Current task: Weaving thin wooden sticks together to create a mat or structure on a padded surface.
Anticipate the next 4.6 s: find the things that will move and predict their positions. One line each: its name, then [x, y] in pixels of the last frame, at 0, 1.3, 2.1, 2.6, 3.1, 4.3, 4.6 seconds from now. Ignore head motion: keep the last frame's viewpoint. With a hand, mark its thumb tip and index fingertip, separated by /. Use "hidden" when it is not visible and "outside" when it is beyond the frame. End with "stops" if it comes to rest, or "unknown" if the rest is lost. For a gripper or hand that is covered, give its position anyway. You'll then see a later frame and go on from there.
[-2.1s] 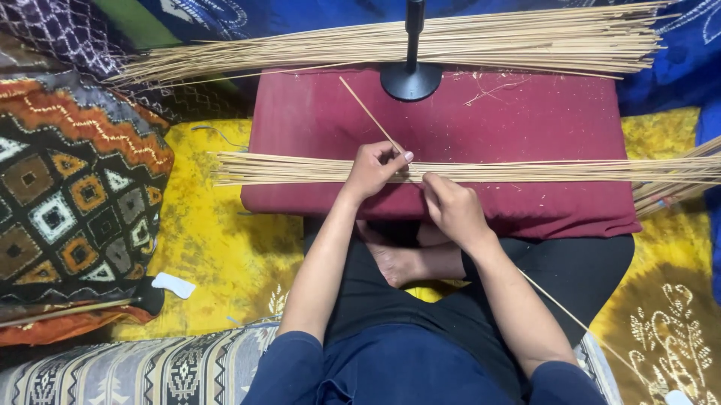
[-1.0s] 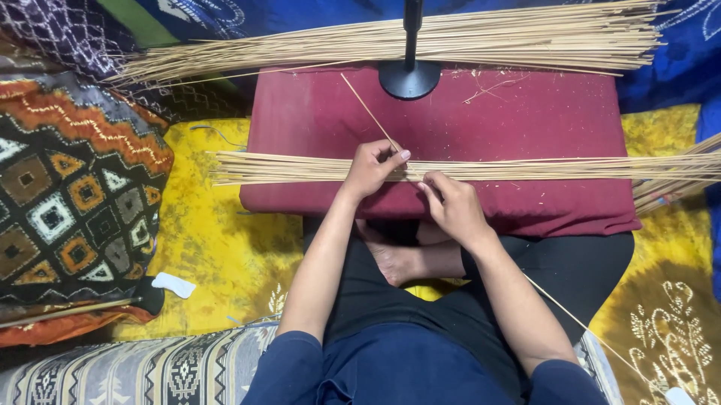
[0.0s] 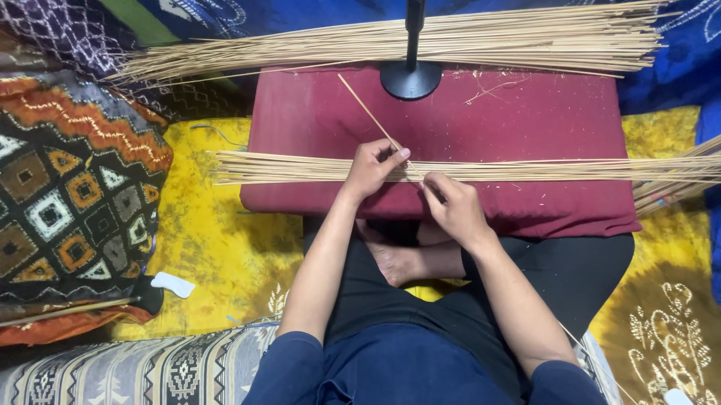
thin wooden stick: [420, 177] [421, 178] [423, 178] [440, 176] [463, 165] [459, 174] [454, 174]
left hand: [411, 153]/[409, 159] [406, 152]/[407, 160] [408, 153]/[409, 160] [394, 142]/[397, 153] [399, 142]/[400, 142] [388, 170]/[389, 164] [383, 168]/[387, 164]
right hand: [424, 187]/[421, 180] [426, 182]/[425, 192] [425, 184]/[425, 189] [447, 190]/[441, 179] [472, 168]/[464, 171] [470, 168]/[468, 177] [464, 169]/[461, 177]

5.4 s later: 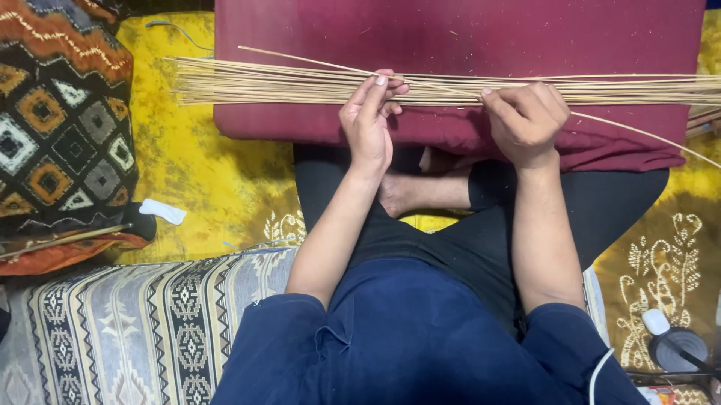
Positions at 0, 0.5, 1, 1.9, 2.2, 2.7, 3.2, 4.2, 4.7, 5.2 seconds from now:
thin wooden stick: [478, 93] [476, 94] [479, 92] [512, 118] [516, 113] [521, 109] [523, 110] [524, 112] [524, 110] [520, 116]
left hand: [383, 80]/[391, 73] [380, 78]/[389, 72] [383, 84]/[391, 76] [403, 75]/[407, 72] [405, 75]/[412, 77] [412, 86]/[415, 85] [417, 106]/[413, 109] [421, 107]/[402, 107] [420, 108]/[403, 98] [423, 108]/[418, 104]
right hand: [491, 84]/[483, 95] [487, 84]/[484, 99] [490, 83]/[488, 98] [476, 105]/[466, 100] [480, 100]/[471, 98] [488, 94]/[482, 101] [489, 100]/[477, 107] [485, 100]/[482, 110] [482, 99]/[480, 109] [473, 109]/[465, 114]

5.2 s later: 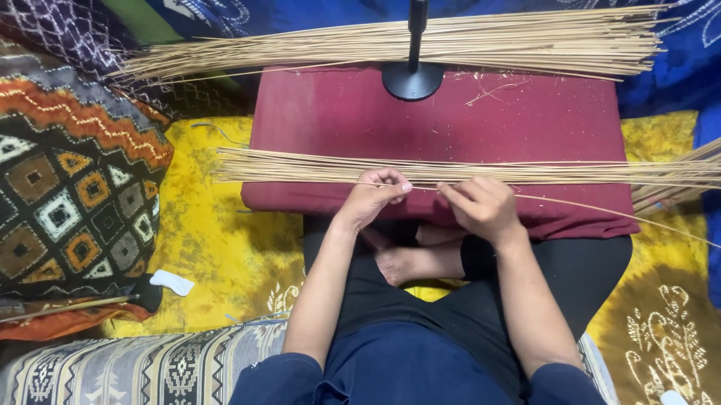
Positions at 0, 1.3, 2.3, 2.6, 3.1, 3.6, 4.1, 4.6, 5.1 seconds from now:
thin wooden stick: [487, 192] [493, 168] [487, 166] [477, 188] [466, 170] [464, 178] [460, 191] [426, 176] [446, 167]
left hand: [411, 187]/[407, 184] [388, 165]/[385, 161] [370, 161]/[366, 159] [408, 184]/[405, 182] [299, 142]/[306, 147] [304, 148]/[296, 140] [287, 155]/[291, 148] [319, 155]/[317, 152] [280, 163]/[236, 165]
right hand: [449, 187]/[443, 191] [519, 172]/[498, 167] [519, 175]/[494, 163] [457, 184]/[438, 188] [489, 165]/[474, 172] [475, 175]/[470, 177] [448, 184]/[430, 185] [441, 180]/[425, 179] [469, 169]/[455, 168]

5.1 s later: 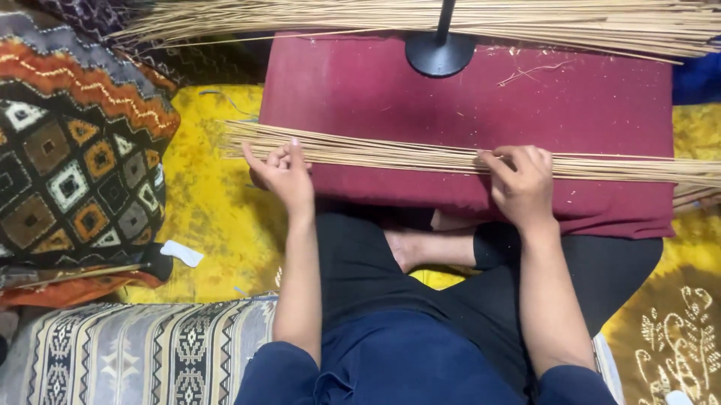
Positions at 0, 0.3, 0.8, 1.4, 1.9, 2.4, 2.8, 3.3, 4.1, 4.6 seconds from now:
thin wooden stick: [473, 158] [470, 153] [471, 150] [383, 130] [367, 148] [359, 114] [363, 153] [342, 155] [347, 147] [344, 148]
left hand: [294, 143]/[247, 143] [387, 157]/[388, 142] [357, 144]/[380, 138] [306, 138]/[325, 132] [361, 146]/[365, 147] [407, 157]/[400, 158] [426, 172]/[407, 170] [443, 160]/[445, 157] stops
right hand: [497, 160]/[482, 159] [494, 160]/[482, 159] [548, 156]/[528, 153] [688, 137]/[687, 140] [642, 142]/[697, 146] [570, 154]/[572, 135] [581, 149]/[588, 143] [529, 149]/[554, 137] [575, 152]/[570, 150] [550, 151]/[563, 150]

